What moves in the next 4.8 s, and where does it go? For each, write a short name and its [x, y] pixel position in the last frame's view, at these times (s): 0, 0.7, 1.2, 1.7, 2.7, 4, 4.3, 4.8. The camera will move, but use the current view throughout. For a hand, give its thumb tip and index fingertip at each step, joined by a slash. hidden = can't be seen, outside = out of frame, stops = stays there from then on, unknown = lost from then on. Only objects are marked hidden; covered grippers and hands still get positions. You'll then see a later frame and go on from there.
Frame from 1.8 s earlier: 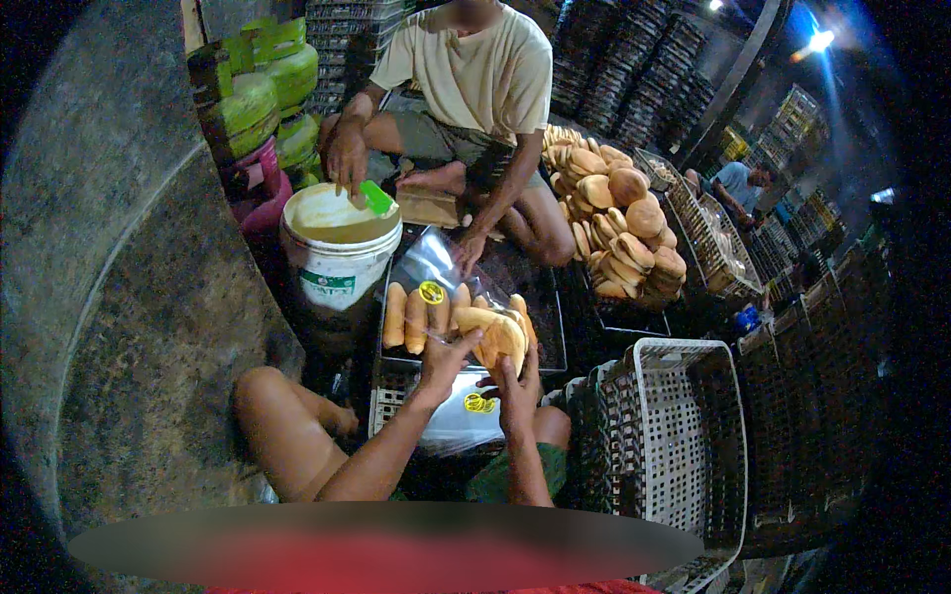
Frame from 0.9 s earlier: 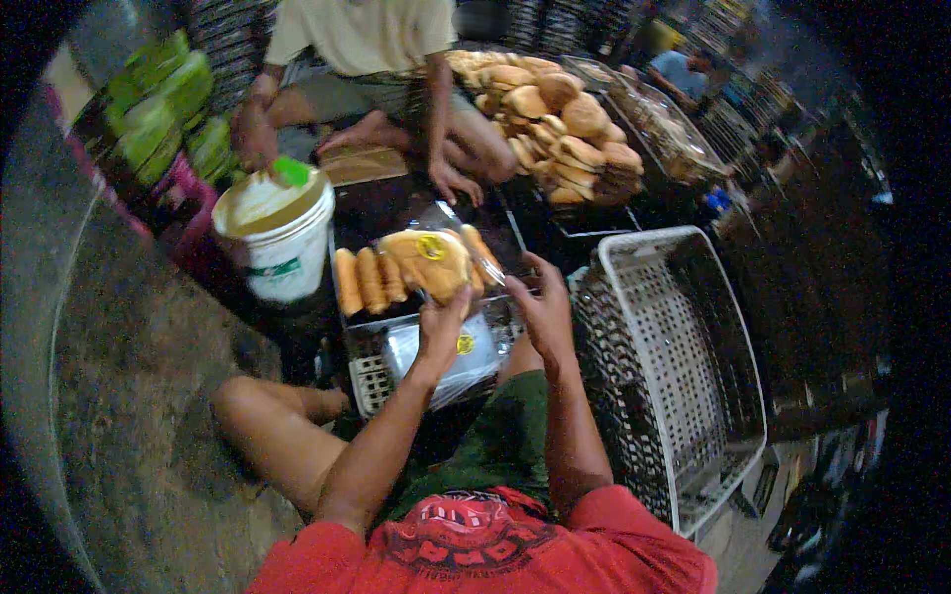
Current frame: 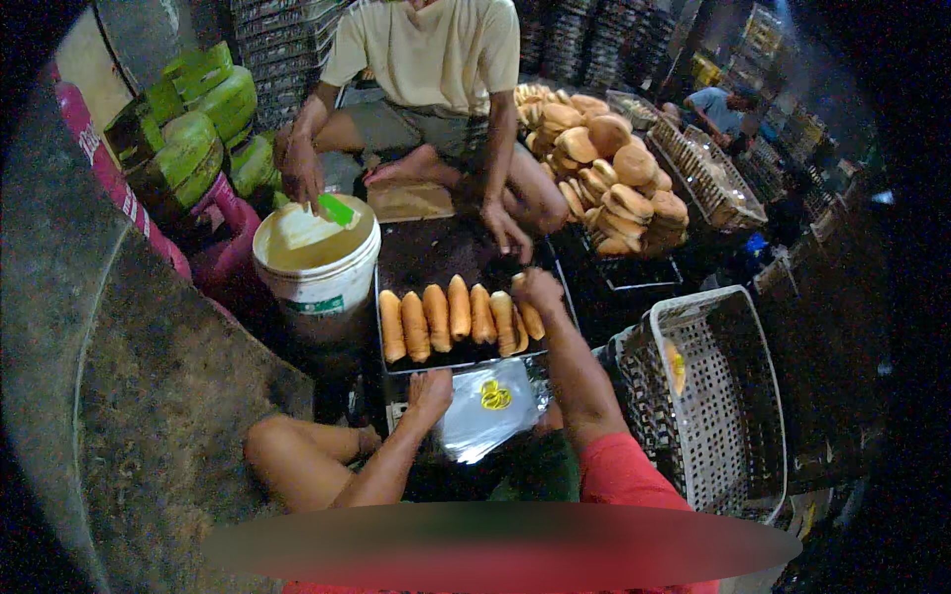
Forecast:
folded bread bun: [529, 309] [552, 324] [507, 357] [488, 359] [672, 360] [678, 369] stops
folded bread bun: [504, 322] [504, 322] [504, 322] [504, 322] [504, 322] [524, 311] [529, 326] [506, 343]
clear bag with yellow sticker: [484, 407] [438, 318] [427, 300] [447, 323] [673, 355] [678, 369] stops
clear bag with yellow sticker: hidden [486, 411] [486, 411] [486, 411] [486, 411] [412, 279] [444, 286] [441, 303]
left hand: [446, 388]/[442, 379] [441, 349]/[440, 350] [461, 331]/[467, 328] [454, 337]/[461, 330] [446, 394]/[442, 387] [418, 313]/[431, 321] [443, 311]/[449, 321] [453, 317]/[465, 314]
right hand: [518, 284]/[533, 270] [562, 332]/[572, 315] [523, 357]/[526, 342] [508, 364]/[505, 343] [666, 361]/[663, 354] [527, 302]/[540, 301] [542, 322]/[548, 309] [510, 342]/[523, 324]

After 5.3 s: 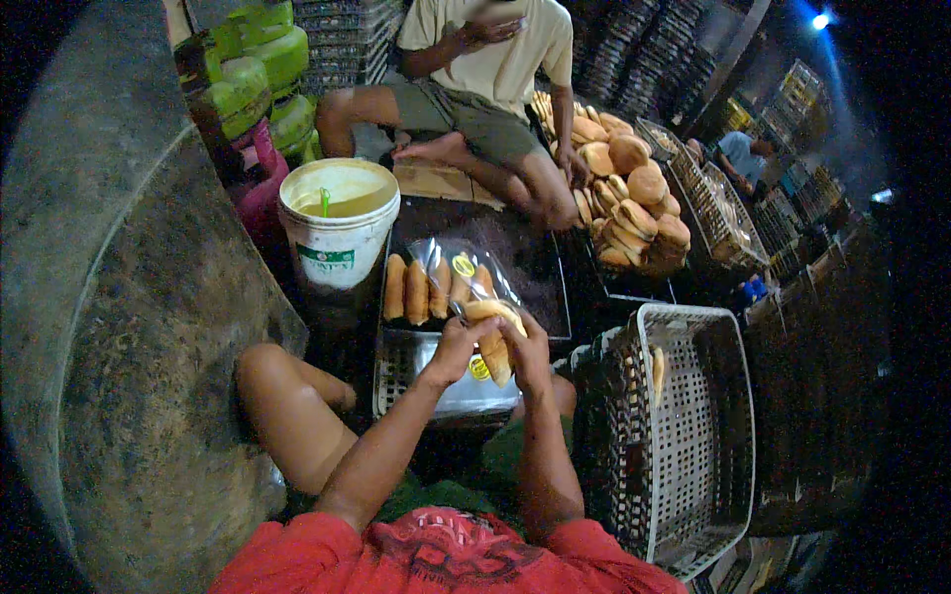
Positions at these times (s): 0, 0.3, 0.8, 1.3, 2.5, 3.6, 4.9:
folded bread bun: [496, 330] [488, 307] [471, 304] [703, 342] [671, 378] stops
folded bread bun: [481, 282] [481, 282] [481, 282] [481, 282] [503, 297] [455, 292] [684, 380]
clear bag with yellow sticker: [458, 276] [471, 275] [483, 300] [707, 339] [671, 378] stops
clear bag with yellow sticker: [473, 379] [473, 379] [473, 379] [473, 379] [423, 251] [441, 277] [684, 381]
left hand: [491, 314]/[493, 306] [487, 317]/[484, 303] [492, 320]/[497, 314] [441, 365]/[440, 348] [424, 295]/[427, 298] [459, 295]/[460, 290] [431, 359]/[435, 341]
right hand: [502, 321]/[505, 309] [503, 338]/[506, 332] [531, 339]/[531, 333] [700, 340]/[712, 335] [514, 290]/[517, 293] [484, 324]/[487, 318] [459, 257]/[480, 253]

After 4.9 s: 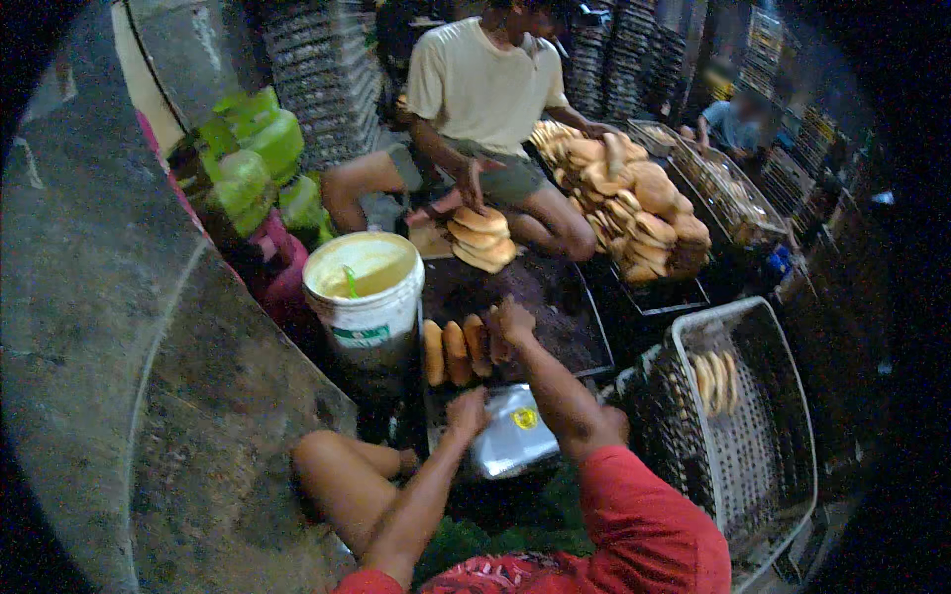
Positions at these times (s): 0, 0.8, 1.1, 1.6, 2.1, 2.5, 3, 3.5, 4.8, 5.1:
folded bread bun: [499, 336] [533, 317] [532, 336] [546, 325] [552, 348] [512, 370] [496, 365] [501, 347] [735, 368] [735, 368]
folded bread bun: [477, 345] [477, 345] [477, 345] [477, 345] [477, 345] [477, 345] [477, 345] [477, 345] [477, 345] [503, 333]
clear bag with yellow sticker: [514, 429] [501, 402] [510, 420] [513, 409] [445, 348] [456, 352] [479, 345] [504, 341] [731, 367] [731, 367]
clear bag with yellow sticker: hidden hidden hidden hidden [518, 429] [518, 429] [518, 429] [518, 429] [425, 309] [426, 313]
left hand: [481, 414]/[482, 395] [472, 395]/[462, 384] [487, 420]/[470, 395] [508, 418]/[492, 408] [457, 355]/[460, 357] [449, 362]/[468, 359] [489, 362]/[492, 357] [516, 373]/[516, 363] [426, 338]/[442, 344] [421, 340]/[434, 341]
right hand: [491, 311]/[510, 302] [537, 335]/[555, 329] [537, 347]/[551, 338] [552, 336]/[565, 330] [566, 352]/[569, 348] [528, 378]/[528, 374] [523, 372]/[522, 362] [555, 357]/[567, 341] [487, 319]/[508, 313] [512, 327]/[518, 328]

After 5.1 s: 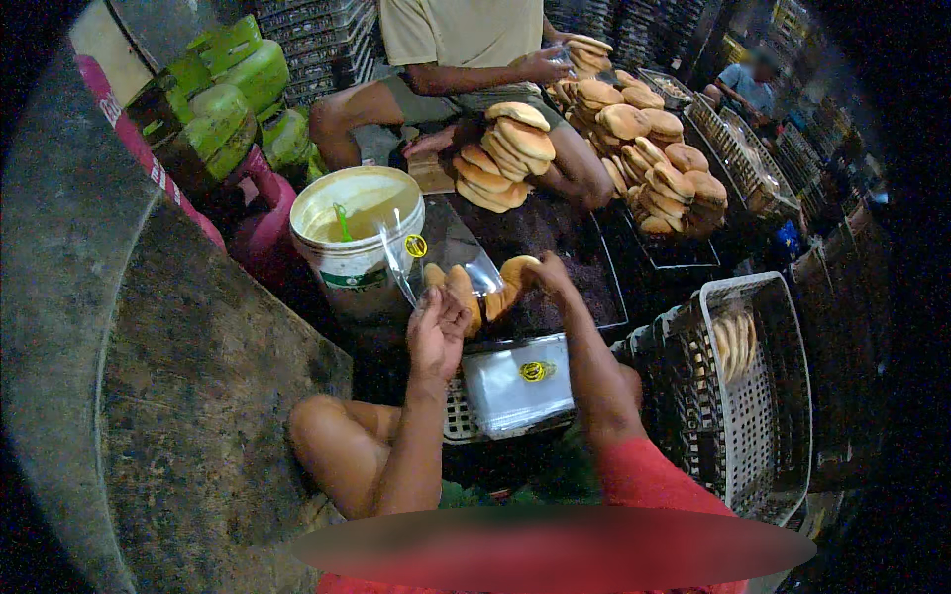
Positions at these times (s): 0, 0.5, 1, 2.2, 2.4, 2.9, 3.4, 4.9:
folded bread bun: [513, 279] [518, 305] [530, 330] [538, 325] [500, 327] [577, 329] [761, 324] hidden
folded bread bun: [462, 297] [462, 297] [462, 297] [462, 297] [462, 297] [462, 297] [462, 297] [486, 284]
clear bag with yellow sticker: [434, 258] [413, 298] [449, 303] [527, 285] [472, 298] [575, 321] [760, 324] hidden
clear bag with yellow sticker: [520, 385] [520, 385] [520, 385] [520, 385] [520, 385] [520, 385] [520, 385] [464, 282]
left hand: [426, 289]/[441, 289] [437, 302]/[446, 301] [486, 307]/[495, 304] [531, 335]/[524, 325] [468, 301]/[481, 291] [562, 350]/[560, 344] [484, 365]/[481, 342] [452, 302]/[465, 294]
right hand: [521, 272]/[526, 273] [534, 303]/[537, 296] [544, 337]/[549, 330] [547, 345]/[556, 319] [525, 356]/[528, 328] [589, 335]/[591, 320] [754, 317]/[766, 318] [487, 269]/[498, 268]

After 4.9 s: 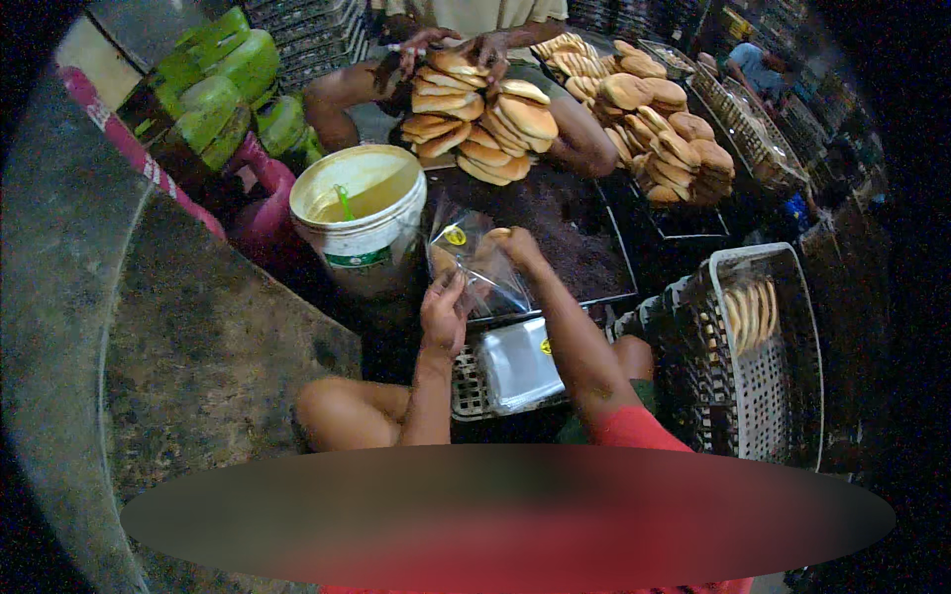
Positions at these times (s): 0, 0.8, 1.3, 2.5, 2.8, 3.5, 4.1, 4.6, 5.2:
folded bread bun: [492, 257] [601, 272] [528, 316] [567, 284] [818, 220] [782, 311] stops
folded bread bun: [443, 264] [443, 264] [443, 264] [443, 264] [443, 264] [443, 264] [443, 264] [457, 280] [460, 273]
clear bag with yellow sticker: [468, 255] [491, 252] [476, 281] [570, 273] [822, 219] [782, 311] stops
clear bag with yellow sticker: hidden hidden hidden [560, 357] [522, 305] [501, 280] [369, 214] [378, 198] [404, 203]
left hand: [457, 276]/[470, 268] [474, 282]/[477, 287] [471, 290]/[487, 291] [552, 302]/[547, 303] [510, 340]/[484, 332] [481, 285]/[486, 295] [365, 231]/[367, 229] [386, 230]/[400, 233] [414, 236]/[422, 236]
right hand: [493, 242]/[504, 240] [621, 269]/[606, 262] [548, 308]/[547, 297] [571, 285]/[573, 267] [807, 234]/[822, 234] [745, 295]/[755, 284] [674, 271]/[678, 258] [455, 247]/[467, 242] [494, 285]/[507, 288]

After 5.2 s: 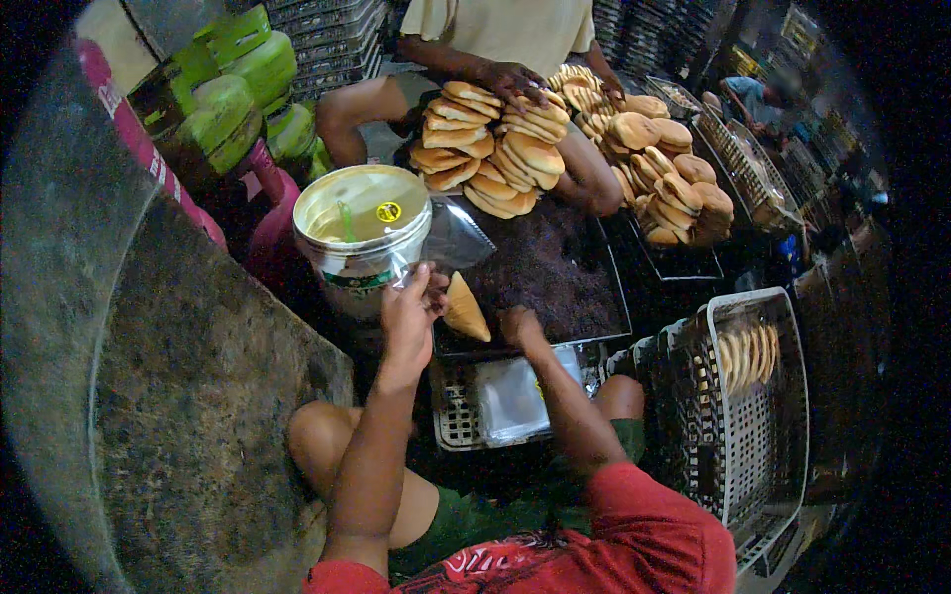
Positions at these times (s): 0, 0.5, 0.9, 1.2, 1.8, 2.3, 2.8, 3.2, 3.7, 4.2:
folded bread bun: [465, 307] [463, 321] [487, 315] [501, 288] [519, 294] [506, 308] [473, 308] [524, 304] [796, 343] hidden
clear bag with yellow sticker: [416, 232] [413, 230] [413, 226] [397, 233] [377, 270] [445, 262] [440, 279] [509, 286] [797, 333] hidden
left hand: [422, 265]/[429, 266] [420, 257]/[431, 264] [424, 256]/[435, 263] [415, 256]/[427, 262] [422, 276]/[425, 277] [488, 288]/[484, 286] [444, 280]/[451, 276] [527, 327]/[527, 322] [515, 340]/[509, 331] [535, 370]/[529, 358]
right hand: [491, 316]/[503, 320] [455, 291]/[474, 289] [461, 299]/[463, 285] [519, 280]/[527, 263] [543, 294]/[547, 281] [532, 311]/[536, 299] [496, 326]/[509, 316] [560, 319]/[568, 299] [802, 335]/[816, 336] [781, 302]/[791, 293]

